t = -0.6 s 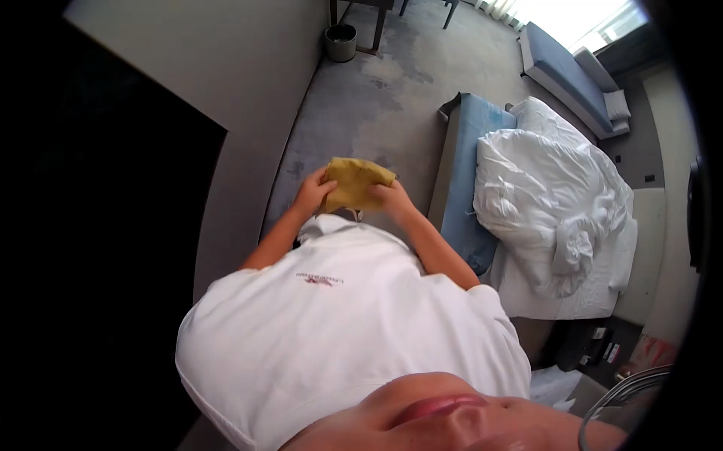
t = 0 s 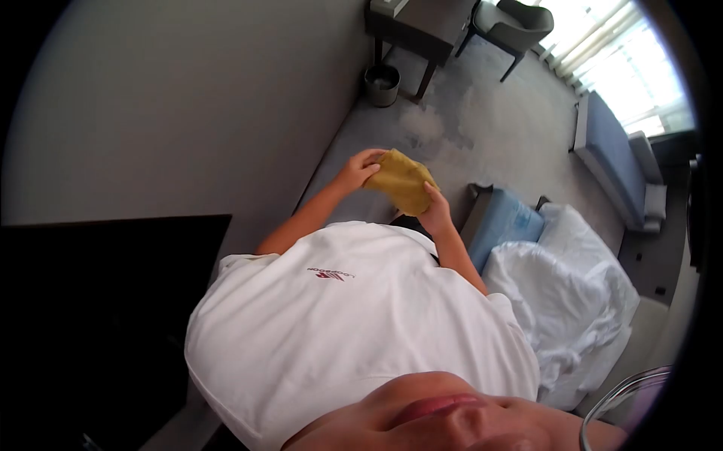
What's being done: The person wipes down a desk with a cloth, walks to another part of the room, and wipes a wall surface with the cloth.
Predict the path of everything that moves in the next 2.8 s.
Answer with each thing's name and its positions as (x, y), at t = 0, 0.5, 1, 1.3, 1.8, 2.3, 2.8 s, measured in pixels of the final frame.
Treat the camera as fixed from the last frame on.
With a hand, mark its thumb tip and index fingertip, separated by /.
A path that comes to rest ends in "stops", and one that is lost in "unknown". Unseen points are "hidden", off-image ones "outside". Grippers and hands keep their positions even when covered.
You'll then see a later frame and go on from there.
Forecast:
yellow cloth: (401, 182) (458, 70) (456, 22) (435, 15) (430, 22) (457, 14) hidden
left hand: (379, 167)/(386, 153) (425, 78)/(426, 70) (436, 22)/(439, 18) (418, 14)/(420, 12) (418, 13)/(420, 13) (497, 48)/(500, 50) (536, 89)/(534, 91)
right hand: (426, 184)/(414, 176) (469, 76)/(457, 76) (457, 40)/(456, 41) (452, 38)/(452, 38) (463, 198)/(462, 201) (507, 187)/(504, 185) (529, 194)/(526, 193)

